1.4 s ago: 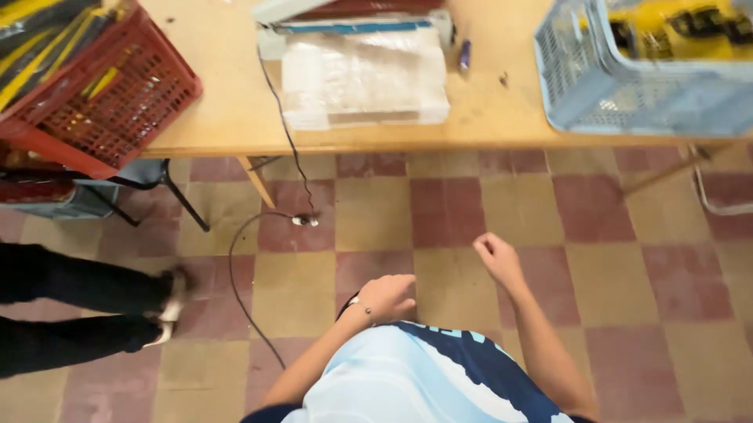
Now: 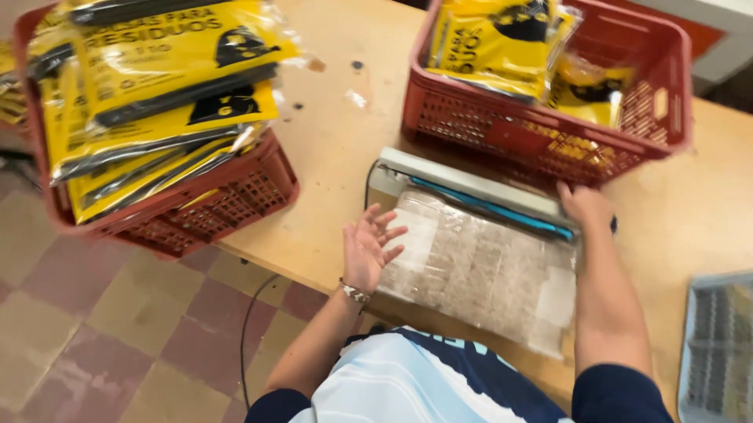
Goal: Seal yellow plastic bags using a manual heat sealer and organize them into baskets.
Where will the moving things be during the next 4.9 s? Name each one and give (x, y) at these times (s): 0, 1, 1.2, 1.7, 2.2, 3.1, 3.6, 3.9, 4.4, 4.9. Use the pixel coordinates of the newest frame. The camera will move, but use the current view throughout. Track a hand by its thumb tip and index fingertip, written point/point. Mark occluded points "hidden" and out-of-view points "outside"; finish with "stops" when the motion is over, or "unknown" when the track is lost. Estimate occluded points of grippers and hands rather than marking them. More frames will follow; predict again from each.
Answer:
heat sealer lever arm with black handle: (494, 190) (500, 195) (500, 192) (499, 192) (515, 178) (521, 171) stops
yellow pack of garbage bags: (182, 56) (189, 48) (185, 44) (189, 49) (182, 55) (208, 48) (462, 184) (508, 249) (466, 263) (460, 262)
left hand: (345, 221)/(377, 206) (270, 90)/(264, 60) (241, 84)/(234, 57) (272, 70)/(243, 58) (245, 53)/(249, 52) (194, 44)/(178, 44) (462, 240)/(457, 213) (444, 225)/(414, 185) (436, 221)/(420, 213) (421, 187)/(415, 190)
right hand: (557, 182)/(572, 197) (564, 185)/(573, 206) (563, 183)/(568, 204) (565, 181)/(568, 200) (576, 179)/(577, 180) (422, 240)/(415, 215) (439, 268)/(481, 227) (501, 283)/(533, 264) (518, 237)/(529, 232) (522, 225)/(522, 228)

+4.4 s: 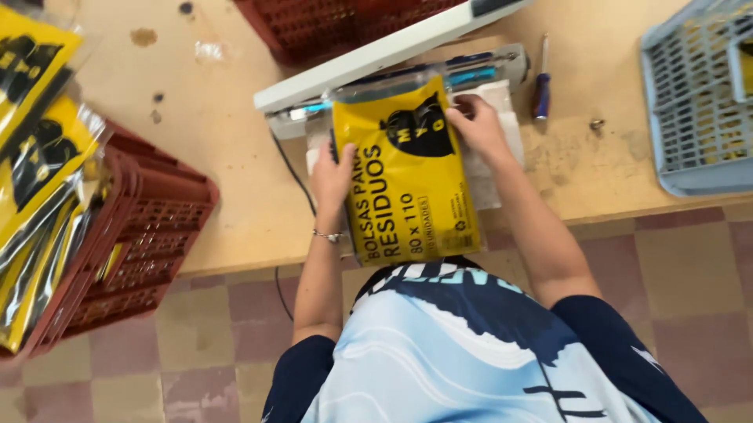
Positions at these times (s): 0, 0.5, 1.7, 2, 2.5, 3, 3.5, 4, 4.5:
heat sealer lever arm with black handle: (394, 49) (394, 49) (394, 49) (394, 49) (394, 49) (399, 44) (397, 75) (404, 75) (404, 71)
left hand: (353, 145)/(338, 144) (327, 114)/(325, 119) (323, 107)/(322, 117) (325, 111)/(318, 115) (440, 136)/(409, 104) (437, 139)/(410, 100) (434, 132)/(409, 99) (436, 130)/(411, 99) (356, 153)/(317, 132)
right hand: (444, 110)/(455, 97) (447, 92)/(449, 94) (450, 90)/(443, 85) (450, 89)/(443, 81) (451, 88)/(446, 78) outside (406, 38)/(425, 55) (403, 42)/(431, 48) (405, 44)/(430, 53)

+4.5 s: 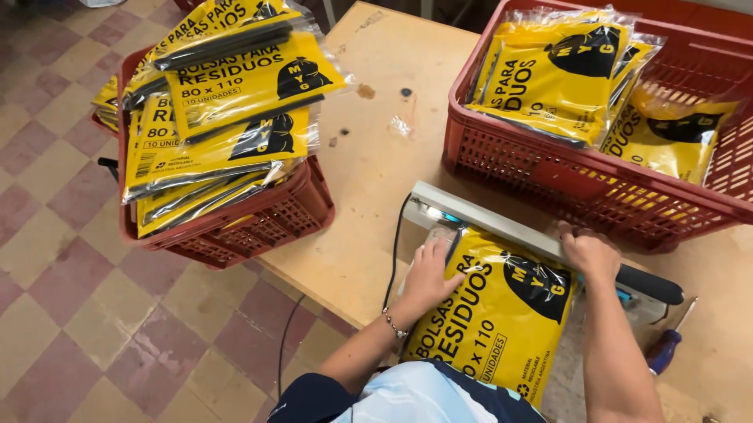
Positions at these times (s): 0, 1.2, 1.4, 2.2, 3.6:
heat sealer lever arm with black handle: (544, 241) (539, 243) (538, 243) (539, 242) (560, 231)
left hand: (464, 278)/(445, 239) (473, 267)/(460, 258) (472, 267)/(460, 259) (473, 269)/(461, 259) (452, 287)/(454, 275)
right hand: (561, 226)/(575, 243) (566, 234)/(574, 251) (564, 234)/(575, 249) (562, 235)/(573, 251) (566, 275)/(586, 275)

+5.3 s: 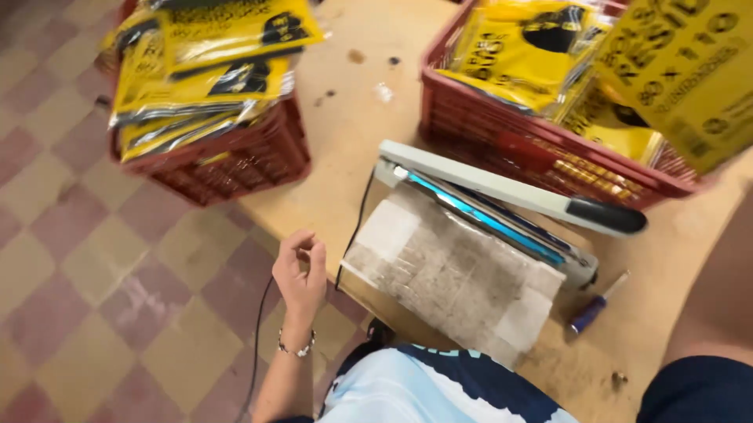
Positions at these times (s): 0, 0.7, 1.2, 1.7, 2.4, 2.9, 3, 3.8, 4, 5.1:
yellow pack of garbage bags: outside outside outside outside (278, 150) (440, 266) (449, 277) stops
left hand: (320, 242)/(311, 233) (246, 62)/(239, 52) (220, 18)/outside (191, 1)/(198, 2) (253, 189)/(197, 162) (403, 247)/(400, 233) (423, 260)/(412, 244) (430, 199)/(426, 202) (429, 191)/(422, 194) (467, 234)/(461, 213)

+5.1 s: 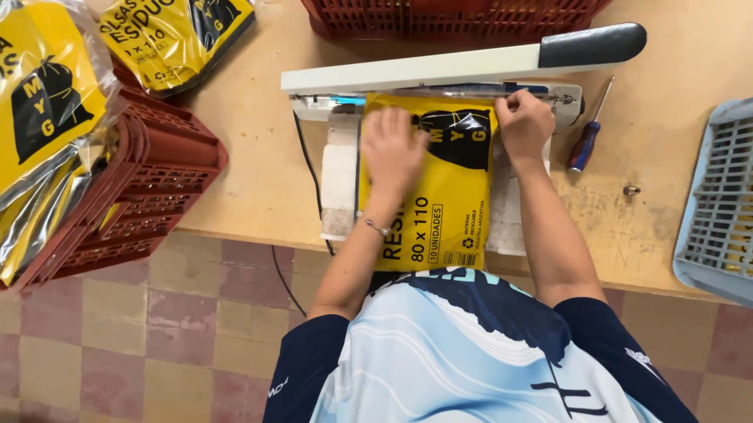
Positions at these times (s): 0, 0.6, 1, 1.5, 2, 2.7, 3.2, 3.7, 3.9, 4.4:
heat sealer lever arm with black handle: (464, 63) (458, 65) (446, 80) (436, 88) (440, 88) stops
left hand: (425, 131)/(409, 112) (468, 154)/(442, 107) (467, 152)/(442, 110) (466, 150)/(441, 113) (481, 165)/(480, 124) (390, 166)/(356, 140) (390, 156)/(373, 153) stops
right hand: (500, 99)/(505, 104) (475, 38)/(482, 53) (454, 46)/(478, 65) (458, 55)/(471, 67) (458, 52)/(473, 65) (435, 71)/(463, 71) (433, 74)/(464, 74) stops

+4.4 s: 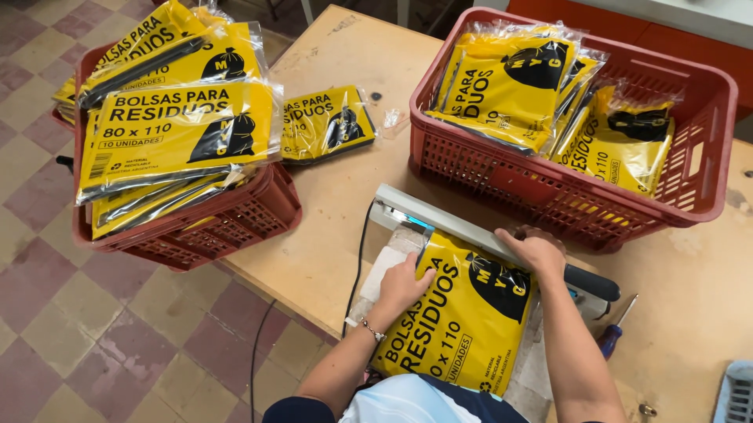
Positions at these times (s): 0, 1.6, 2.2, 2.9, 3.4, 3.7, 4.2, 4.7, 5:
heat sealer lever arm with black handle: (497, 241) (514, 236) stops
yellow pack of garbage bags: (459, 313) (462, 323) (473, 220) (485, 111) (485, 111) (485, 111) (485, 111) hidden hidden
yellow pack of garbage bags: (177, 127) (177, 127) (177, 127) (191, 134) (406, 184) (505, 263) (468, 321) (458, 324) (456, 319)
left hand: (437, 270)/(420, 266) (416, 295)/(413, 294) (335, 283)/(331, 268) (252, 144)/(254, 150) (351, 192)/(366, 202) (451, 311)/(446, 278) (435, 272)/(431, 270) (428, 246)/(425, 243) (427, 233)/(420, 234)
right hand: (493, 230)/(515, 243) (490, 341)/(521, 325) unknown

